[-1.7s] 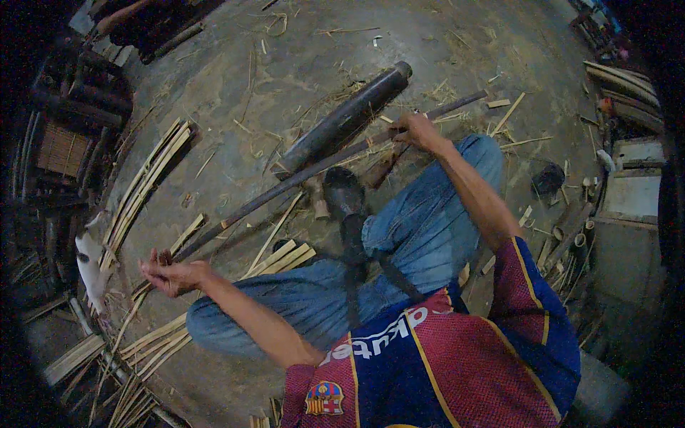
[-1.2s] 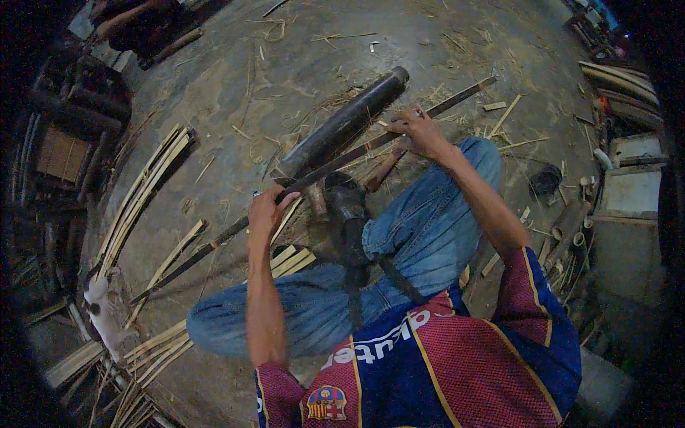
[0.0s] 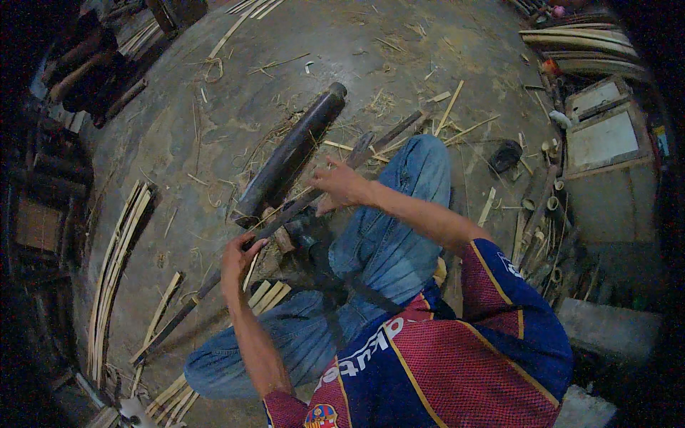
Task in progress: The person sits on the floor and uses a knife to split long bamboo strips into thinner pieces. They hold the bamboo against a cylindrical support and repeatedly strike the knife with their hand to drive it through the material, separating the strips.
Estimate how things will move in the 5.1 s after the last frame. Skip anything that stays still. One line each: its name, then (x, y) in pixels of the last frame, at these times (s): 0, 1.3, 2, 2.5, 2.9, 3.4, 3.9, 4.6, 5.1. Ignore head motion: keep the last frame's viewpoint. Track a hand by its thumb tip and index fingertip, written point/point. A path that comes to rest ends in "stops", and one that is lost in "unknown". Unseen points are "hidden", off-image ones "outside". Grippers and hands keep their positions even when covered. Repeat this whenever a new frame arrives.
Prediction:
long split bamboo strip: (287, 215) (343, 86) (323, 125) (299, 128) (280, 131) (285, 134) (285, 132) (285, 132) (291, 123)
knife with wooden handle: (358, 155) (358, 155) (358, 155) (342, 170) (336, 175) (292, 158) (274, 176) (279, 178) (265, 216)
left hand: (264, 241)/(256, 239) (297, 211)/(258, 182) (266, 230)/(256, 238) (245, 231)/(230, 237) (239, 234)/(227, 242) (248, 237)/(245, 253) (248, 236)/(247, 254) (243, 235)/(243, 251) (254, 230)/(250, 243)
right hand: (318, 201)/(312, 184) outside (356, 76)/(334, 86) (335, 172)/(350, 162) (335, 169)/(334, 172) (305, 170)/(316, 172) (297, 188)/(305, 182) (297, 190)/(305, 191) (300, 221)/(295, 204)

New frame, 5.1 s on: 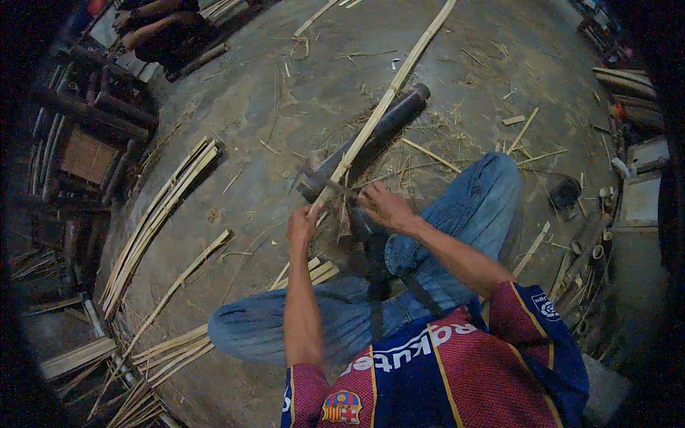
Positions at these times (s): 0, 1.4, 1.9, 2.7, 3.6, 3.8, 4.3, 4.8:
long split bamboo strip: (379, 111) (388, 113) (386, 110) (385, 110) (373, 105) (373, 108) (384, 101) (376, 96)
knife with wooden handle: (342, 192) (388, 152) (394, 146) (372, 155) (422, 155) (423, 163) stops
short wooden log: (344, 220) (344, 220) (344, 220) (344, 220) (344, 220) (344, 220) (345, 205) (351, 209)
left hand: (320, 205)/(312, 216) (322, 205)/(315, 223) (318, 210)/(312, 226) (311, 213)/(309, 228) (307, 192)/(293, 192) (316, 193)/(297, 185) (322, 195)/(307, 185) (304, 178)/(288, 171)
right hand: (368, 207)/(368, 190) (390, 179)/(400, 177) (395, 168)/(402, 167) (389, 175)/(401, 174) (394, 176)/(407, 170) (349, 218)/(358, 200) (363, 224)/(355, 196) (371, 230)/(356, 197)

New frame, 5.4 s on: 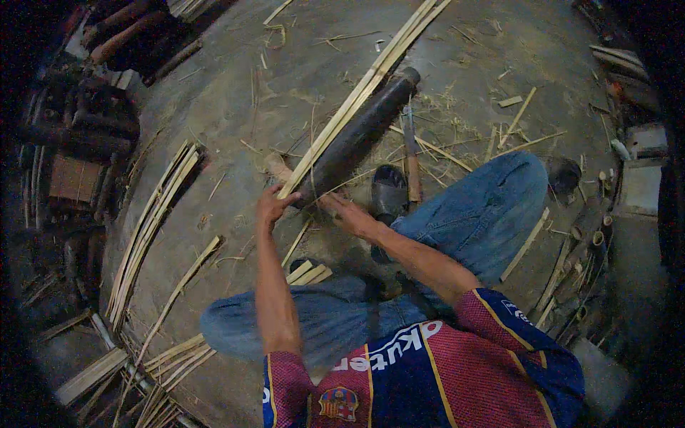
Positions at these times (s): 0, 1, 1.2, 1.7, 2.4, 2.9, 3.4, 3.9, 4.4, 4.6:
long split bamboo strip: (359, 94) (368, 82) (356, 86) (350, 96) (351, 117) (357, 110) (360, 100) (362, 101) (367, 98) (368, 92)
knife with wooden handle: (411, 150) (416, 143) (407, 143) (422, 138) (355, 157) (383, 133) (368, 144) (410, 117) (361, 161) (353, 182)
short wooden log: (300, 186) (318, 198) stops
left hand: (300, 196)/(285, 189) (286, 194)/(278, 190) (280, 197)/(273, 190) (284, 178)/(281, 183) (302, 209)/(304, 223) (300, 210)/(300, 224) (291, 223)/(288, 239) (285, 232)/(282, 249) (314, 215)/(309, 220) (307, 214)/(306, 222)
right hand: (333, 222)/(322, 197) (402, 170)/(417, 161) (397, 170)/(413, 161) (409, 149)/(414, 158) (362, 177)/(376, 179) (381, 164)/(390, 168) (379, 161)/(399, 167) (407, 133)/(423, 146) (371, 178)/(386, 176) (374, 184)/(394, 180)

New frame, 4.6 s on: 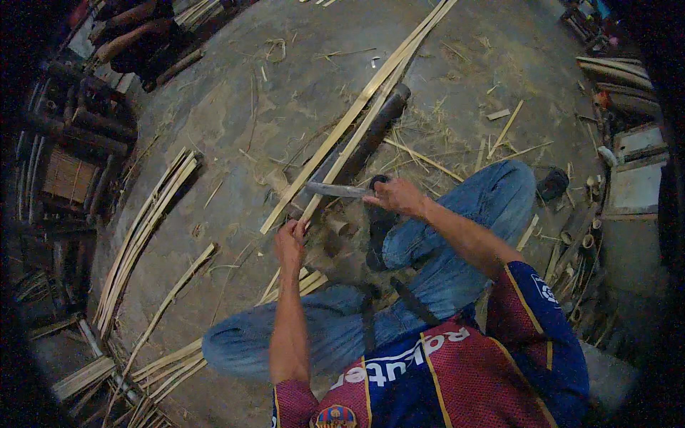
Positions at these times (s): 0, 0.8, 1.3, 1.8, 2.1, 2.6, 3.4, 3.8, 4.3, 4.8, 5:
long split bamboo strip: (365, 105) (367, 109) (360, 109) (358, 111) (354, 118) (357, 114) (364, 110) (366, 95) (358, 115) (353, 120) (355, 115)
knife with wooden handle: (349, 192) (381, 133) (389, 127) (355, 170) (358, 163) (359, 165) (418, 115) (394, 100) (380, 203) (336, 245) (298, 254)
left hand: (304, 222)/(303, 230) (287, 226)/(284, 238) (275, 235)/(274, 248) (294, 210)/(287, 228) (286, 216)/(279, 238) (288, 216)/(280, 237) (270, 238)/(262, 258) (308, 195)/(304, 203) (315, 180)/(306, 173) (313, 151)/(306, 153) (346, 145)/(338, 140)
right hand: (370, 193)/(388, 190) (384, 154)/(397, 161) (395, 138)/(404, 148) (365, 176)/(377, 177) (375, 167)/(387, 170) (385, 159)/(399, 164) (407, 132)/(416, 139) (398, 116)/(404, 134) (372, 192)/(380, 206) (341, 257)/(337, 246) (338, 278)/(330, 263)

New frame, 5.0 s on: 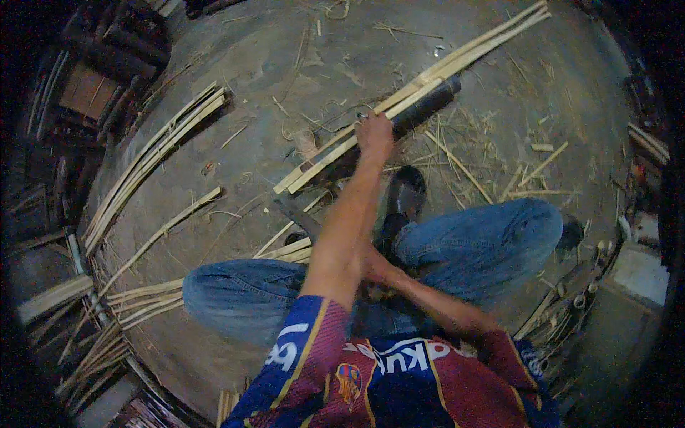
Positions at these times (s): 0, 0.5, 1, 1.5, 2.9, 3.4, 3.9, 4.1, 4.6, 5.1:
knife with wooden handle: (307, 223) (367, 149) (332, 189) (349, 174) (309, 235) (349, 164) (329, 203) (348, 177) (327, 192) (345, 170)
left hand: (386, 126)/(379, 118) (399, 121)/(392, 110) (396, 121)/(393, 113) (396, 121)/(391, 114) (398, 122)/(391, 114) (389, 119)/(386, 115) (388, 121)/(385, 116) (390, 121)/(387, 116) (390, 121)/(386, 115) (385, 117)/(381, 116)
right hand: (340, 258)/(337, 240) (374, 196)/(374, 192) (354, 209)/(359, 206) (364, 220)/(366, 216) (347, 246)/(347, 236) (362, 211)/(364, 206) (357, 224)/(358, 215) (355, 232)/(356, 224) (344, 238)/(343, 227) (358, 224)/(360, 221)

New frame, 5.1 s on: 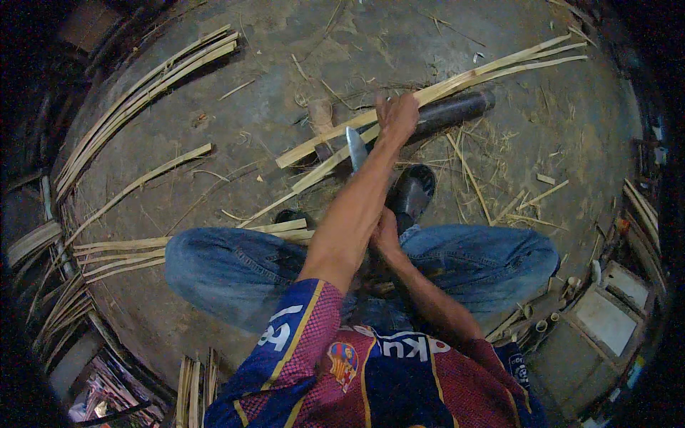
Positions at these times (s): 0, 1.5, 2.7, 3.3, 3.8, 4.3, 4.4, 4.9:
long split bamboo strip: (430, 94) (415, 94) (423, 99) (460, 87) (466, 101) (468, 111) (463, 107) (458, 106)
knife with wooden handle: (358, 153) (347, 155) (301, 205) (391, 166) (387, 180) (443, 163) (459, 166) (405, 156)
left hand: (412, 107)/(407, 105) (408, 103)/(400, 104) (407, 110)/(403, 99) (311, 148)/(304, 159) (352, 181)/(357, 187) (353, 179)/(350, 184) (354, 176)/(349, 181) (345, 160)/(343, 167)
right hand: (361, 215)/(362, 211) (361, 207)/(360, 205) (338, 243)/(336, 232) (379, 180)/(373, 190) (372, 184)/(364, 189) (419, 161)/(417, 165) (435, 153)/(431, 161) (389, 156)/(389, 166)

